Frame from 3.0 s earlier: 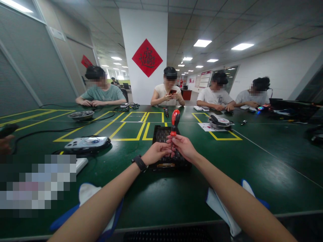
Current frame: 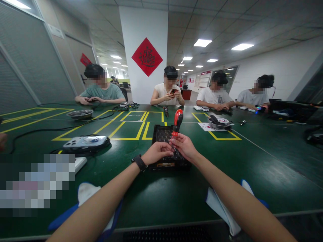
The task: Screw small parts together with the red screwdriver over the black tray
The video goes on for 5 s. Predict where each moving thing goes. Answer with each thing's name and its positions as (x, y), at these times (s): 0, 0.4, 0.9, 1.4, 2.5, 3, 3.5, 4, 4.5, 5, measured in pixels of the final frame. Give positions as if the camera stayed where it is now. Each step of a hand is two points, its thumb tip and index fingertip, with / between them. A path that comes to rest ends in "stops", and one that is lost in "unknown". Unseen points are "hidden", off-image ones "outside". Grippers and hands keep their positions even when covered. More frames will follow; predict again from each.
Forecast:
red and black screwdriver: (176, 129) (176, 130) (175, 129) (176, 130) (176, 138) (175, 138) (181, 135) (181, 135) (182, 134) (188, 134)
left hand: (174, 155)/(173, 153) (174, 155)/(173, 154) (172, 153)/(175, 154) (174, 155)/(174, 154) (153, 141)/(156, 139) (153, 143)/(159, 143) (157, 143)/(158, 139) (159, 143)/(158, 142) stops
right hand: (173, 141)/(172, 137) (172, 141)/(173, 137) (174, 140)/(170, 137) (172, 142)/(171, 138) (175, 138)/(177, 135) (174, 141)/(175, 136) (182, 133)/(181, 132) (183, 132)/(182, 131) (183, 132)/(183, 131) (190, 131)/(192, 130)

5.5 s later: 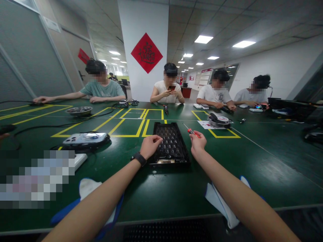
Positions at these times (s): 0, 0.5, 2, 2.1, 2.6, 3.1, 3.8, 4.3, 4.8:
red and black screwdriver: (192, 132) hidden (183, 138) (183, 138) (183, 138) (185, 140) (187, 142) (194, 124) (192, 131)
left hand: (162, 139)/(162, 141) (164, 141)/(164, 143) (168, 141)/(168, 146) (168, 141)/(168, 146) (168, 141)/(168, 147) (163, 138)/(166, 141) (152, 142)/(155, 134) (154, 137)/(153, 130) (175, 134)/(178, 139)
right hand: (190, 134)/(194, 131) (183, 138)/(183, 134) (175, 158)/(176, 151) (174, 158)/(176, 151) (174, 158)/(176, 151) (174, 144)/(177, 143) (188, 139)/(190, 139) (194, 126)/(197, 125) (199, 122)/(190, 127)

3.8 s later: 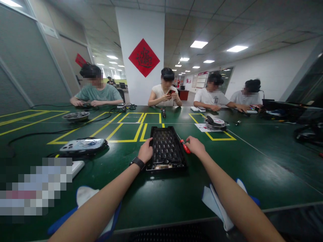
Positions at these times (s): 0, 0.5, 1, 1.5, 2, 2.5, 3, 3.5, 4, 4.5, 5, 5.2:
red and black screwdriver: (184, 145) (190, 128) (188, 134) (180, 126) (177, 129) (175, 131) stops
left hand: (150, 146)/(153, 137) (151, 142)/(150, 134) (172, 138)/(174, 142) (174, 150)/(174, 153) (173, 152)/(173, 152) (173, 156)/(173, 153) (174, 156)/(174, 156) (174, 154)/(173, 155) (174, 155)/(176, 155) (174, 154)/(171, 154) (174, 154)/(174, 155) (175, 154)/(172, 154)
right hand: (185, 142)/(187, 141) (190, 129)/(193, 128) (194, 126)/(186, 130) (179, 132)/(173, 128) (178, 133)/(176, 132) (178, 134)/(171, 133) (178, 134)/(171, 136) (176, 136)/(172, 135) (178, 135)/(170, 133) (175, 136)/(172, 133) (179, 134)/(171, 133) (178, 135)/(171, 134)

